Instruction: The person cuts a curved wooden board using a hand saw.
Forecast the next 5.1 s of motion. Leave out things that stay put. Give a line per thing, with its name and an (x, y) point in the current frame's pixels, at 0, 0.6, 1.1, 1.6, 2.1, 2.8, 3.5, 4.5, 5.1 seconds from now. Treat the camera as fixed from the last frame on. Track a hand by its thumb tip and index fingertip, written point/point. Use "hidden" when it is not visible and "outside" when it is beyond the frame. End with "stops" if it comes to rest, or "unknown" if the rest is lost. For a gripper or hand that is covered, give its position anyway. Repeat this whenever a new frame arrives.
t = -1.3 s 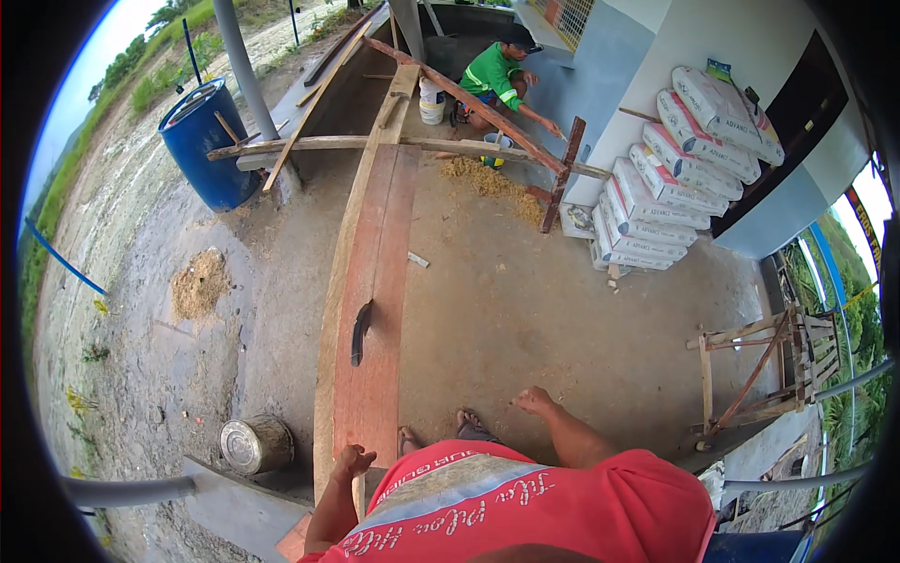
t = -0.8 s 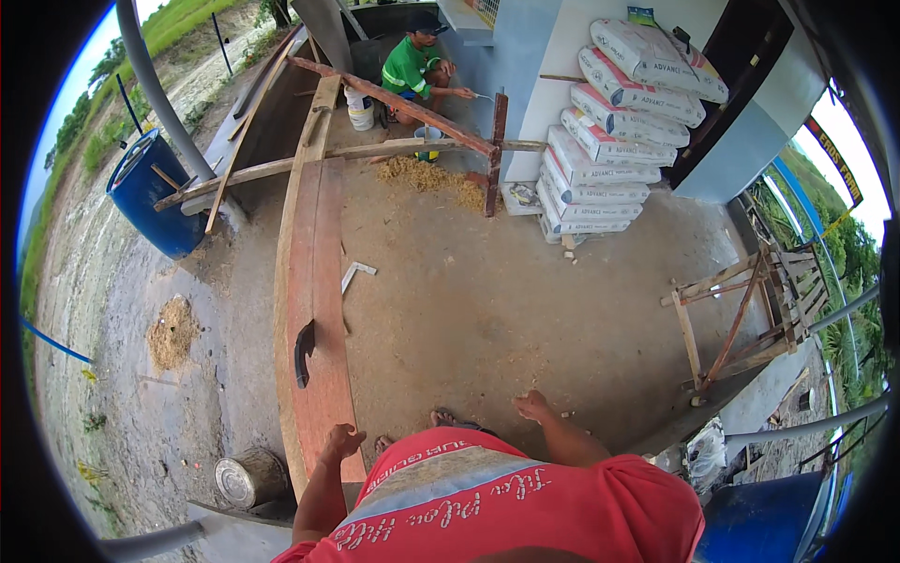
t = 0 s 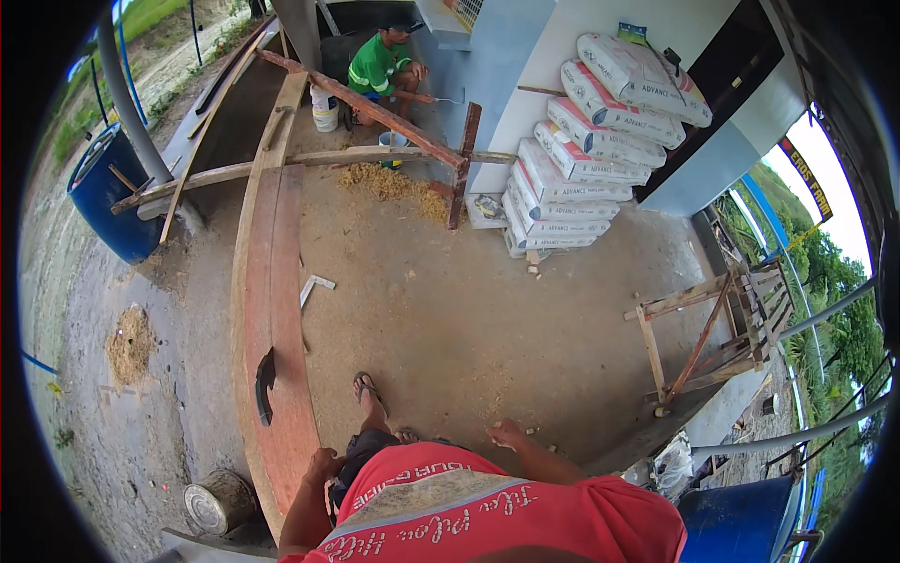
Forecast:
left hand: (348, 460)/(332, 456) (314, 407)/(307, 410) (312, 383)/(303, 382) (321, 380)/(318, 390) (372, 324)/(363, 324) (336, 268)/(335, 288) (320, 261)/(315, 275) (317, 188)/(309, 198) (310, 72)/(335, 78)
right hand: (483, 432)/(491, 437) (449, 335)/(464, 347) (454, 357)/(468, 367) (434, 314)/(444, 322) (502, 335)/(510, 343) (459, 270)/(470, 278) (427, 240)/(434, 254) (434, 205)/(439, 214) (333, 43)/(336, 30)

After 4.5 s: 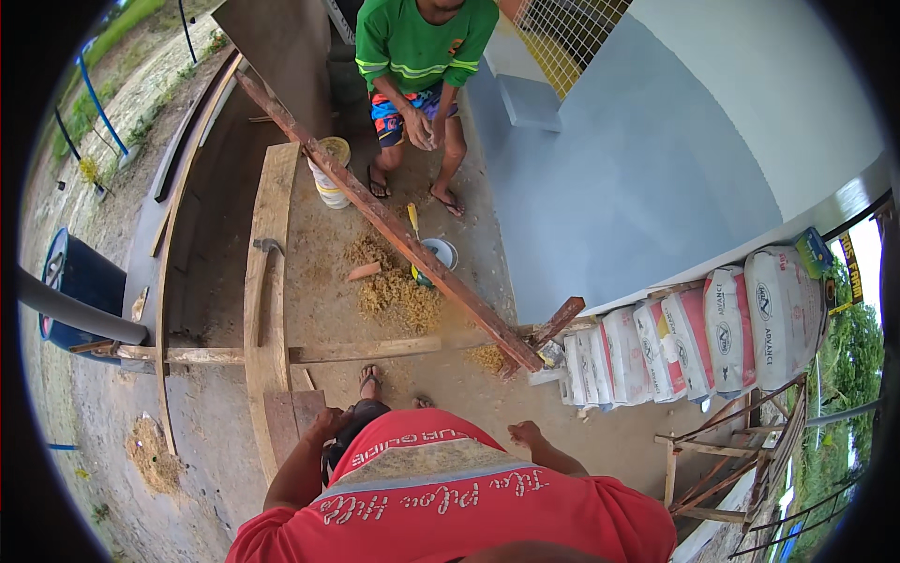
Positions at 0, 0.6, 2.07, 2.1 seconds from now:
left hand: (352, 417)/(342, 417) (301, 250)/(352, 245) (345, 316)/(333, 313) (348, 305)/(338, 301)
right hand: (503, 424)/(508, 436) (334, 263)/(334, 205) (480, 396)/(484, 394) (477, 378)/(479, 378)

